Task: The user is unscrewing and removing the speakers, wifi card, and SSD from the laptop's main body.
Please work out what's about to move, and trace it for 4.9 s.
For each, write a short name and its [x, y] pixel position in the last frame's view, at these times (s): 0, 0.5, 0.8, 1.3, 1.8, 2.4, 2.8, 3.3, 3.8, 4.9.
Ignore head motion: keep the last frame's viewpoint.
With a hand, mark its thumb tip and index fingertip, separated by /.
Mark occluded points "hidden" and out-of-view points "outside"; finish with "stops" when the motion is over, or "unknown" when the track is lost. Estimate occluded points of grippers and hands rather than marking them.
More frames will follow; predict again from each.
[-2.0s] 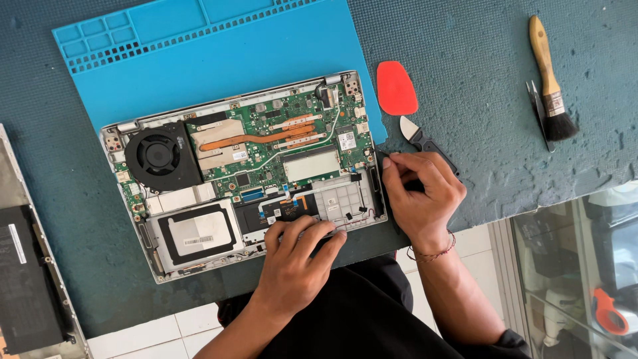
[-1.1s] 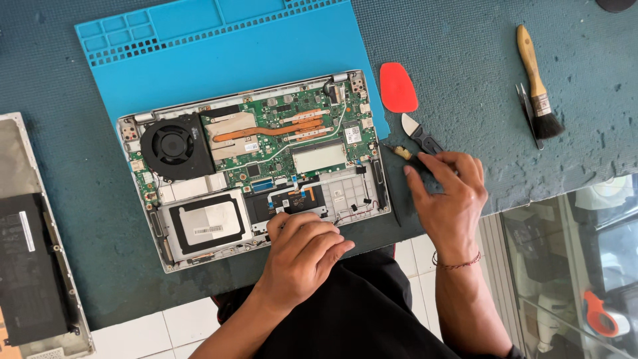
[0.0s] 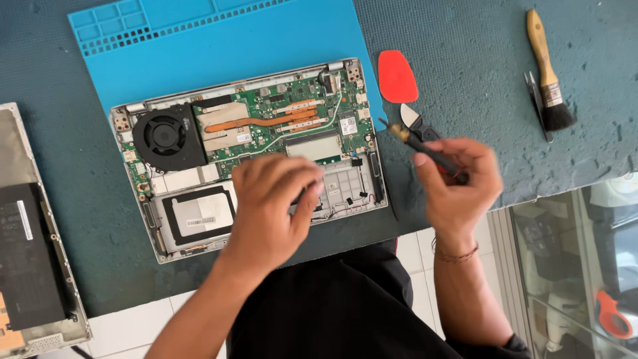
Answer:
black and red screwdriver: [427, 151] [414, 93] [410, 97] [388, 113] [370, 128] [358, 126] [354, 129] [357, 130] [355, 127] [370, 128]
left hand: [321, 186]/[322, 178] [356, 164]/[346, 118] [346, 168]/[340, 127] [341, 167]/[338, 129] [340, 167]/[336, 129] [338, 167]/[330, 125] [337, 168]/[329, 126] [340, 168]/[335, 127] stops
right hand: [419, 150]/[449, 142] [416, 94]/[463, 41] [407, 101]/[446, 65] [383, 120]/[411, 89] [363, 130]/[384, 98] [346, 132]/[359, 113] [358, 134]/[359, 116] [362, 136]/[360, 113] [342, 134]/[358, 107] [367, 132]/[372, 127]

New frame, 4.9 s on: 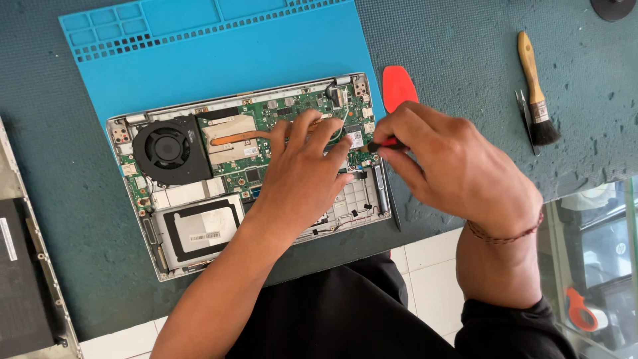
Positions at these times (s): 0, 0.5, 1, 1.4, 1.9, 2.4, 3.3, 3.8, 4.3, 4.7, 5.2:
black and red screwdriver: [387, 145] [385, 143] [391, 142] [383, 145] [385, 148] [387, 147] [390, 149] [390, 148] [394, 145] [413, 140] [392, 130]
left hand: [347, 179]/[344, 140] [347, 178]/[345, 139] [347, 178]/[344, 139] [367, 170]/[352, 148] [358, 175]/[344, 144] [355, 176]/[344, 143] [355, 175]/[345, 143] [354, 174]/[345, 141] [359, 176]/[346, 144] [359, 174]/[346, 142] [357, 153]/[349, 129]
right hand: [385, 149]/[390, 144] [381, 145]/[394, 138] [375, 149]/[394, 133] [381, 148]/[377, 138] [383, 149]/[377, 143] [385, 148]/[382, 141] [387, 150]/[385, 145] [393, 149]/[386, 138] [372, 147]/[391, 137] [411, 133]/[415, 128] [408, 117]/[416, 113]

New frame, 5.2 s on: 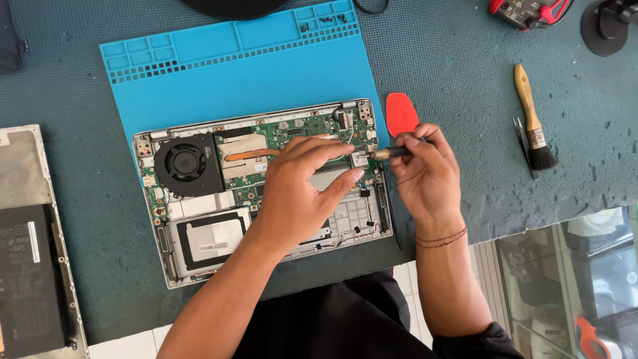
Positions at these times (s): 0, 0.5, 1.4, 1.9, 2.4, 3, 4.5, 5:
black and red screwdriver: [395, 152] [391, 151] [336, 167] [244, 142] [219, 57] [201, 69] [219, 72] [278, 76]
tiny black screw: [355, 153] [349, 155] [293, 154] [197, 142] [167, 58] [141, 77] [149, 57] [137, 55]
left hand: [361, 172]/[354, 150] [341, 153]/[346, 154] [284, 165]/[291, 164] [201, 140]/[208, 147] [168, 59]/[172, 59] [154, 79]/[154, 63] [143, 62]/[150, 75] [131, 80]/[134, 63]
right hand: [410, 140]/[418, 137] [403, 135]/[407, 139] [320, 171]/[318, 168] [222, 146]/[230, 153] [213, 57]/[217, 59] [188, 73]/[190, 72] [217, 70]/[219, 82] [281, 82]/[278, 80]

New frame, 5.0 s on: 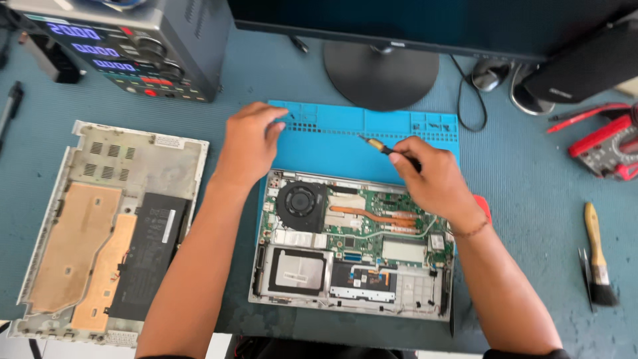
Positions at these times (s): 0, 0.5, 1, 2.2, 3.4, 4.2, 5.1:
black and red screwdriver: [395, 155] [492, 251] [488, 274] hidden hidden hidden hidden
small wifi card with white label: [437, 241] [437, 241] [437, 241] [437, 241] [447, 236] [322, 147] [309, 104]
left hand: [280, 125]/[289, 115] [366, 215]/[364, 203] [405, 256]/[408, 240] [418, 252]/[431, 233] [414, 254]/[427, 232] [281, 173]/[279, 167] [276, 146]/[272, 137]
right hand: [397, 160]/[394, 157] [485, 255]/[487, 253] [476, 276]/[486, 283] [433, 236]/[448, 245] [442, 238]/[457, 245] [327, 151]/[329, 139] [316, 112]/[316, 101]

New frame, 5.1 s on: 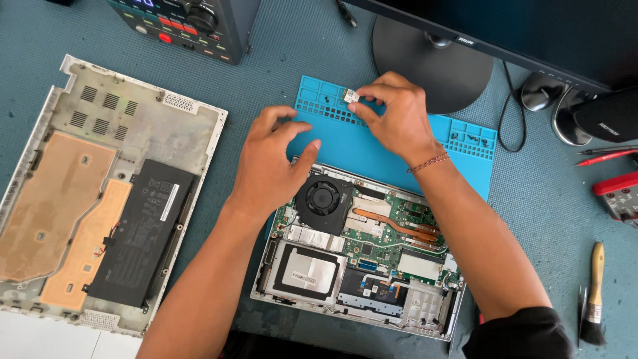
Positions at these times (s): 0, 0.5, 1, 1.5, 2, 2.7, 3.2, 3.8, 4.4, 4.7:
black and red screwdriver: hidden hidden [480, 318] [481, 305] [485, 303] [484, 310] [343, 286] [327, 280] [308, 263] [257, 203]
left hand: [313, 140]/[309, 128] [314, 141]/[310, 133] [278, 205]/[300, 179] [306, 269]/[286, 225] [310, 265]/[296, 229] [309, 267]/[295, 227] [293, 262]/[280, 229] [286, 259]/[287, 252] [263, 272]/[268, 264] [245, 253]/[234, 232]
right hand: [355, 106]/[359, 94] [350, 112]/[358, 88] [469, 235]/[475, 232] [477, 292]/[487, 288] [483, 293]/[489, 291] [485, 301]/[492, 298] [343, 287]/[343, 273] [318, 283]/[324, 267] [311, 267]/[312, 253] [259, 201]/[249, 202]

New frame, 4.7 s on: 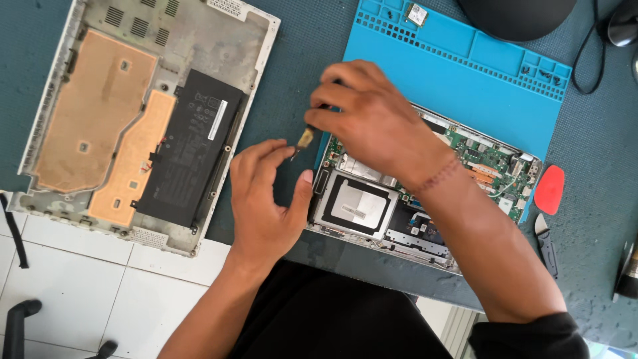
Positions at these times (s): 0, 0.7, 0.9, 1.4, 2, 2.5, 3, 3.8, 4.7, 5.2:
black and red screwdriver: [317, 122] [313, 109] stops
left hand: [306, 172]/[293, 150] [343, 183]/[327, 165] [358, 201]/[336, 169] [364, 201]/[336, 164] [369, 204]/[339, 162] [371, 212]/[339, 162] [367, 218]/[340, 160] [363, 227]/[341, 164] [364, 231]/[341, 170] [368, 228]/[340, 170]
right hand: [317, 121]/[307, 121] [351, 147]/[351, 146] [348, 154]/[349, 152] [338, 154]/[340, 156] [337, 153]/[342, 158] [337, 151]/[341, 156] [337, 150]/[340, 156] [334, 149]/[337, 153] stops

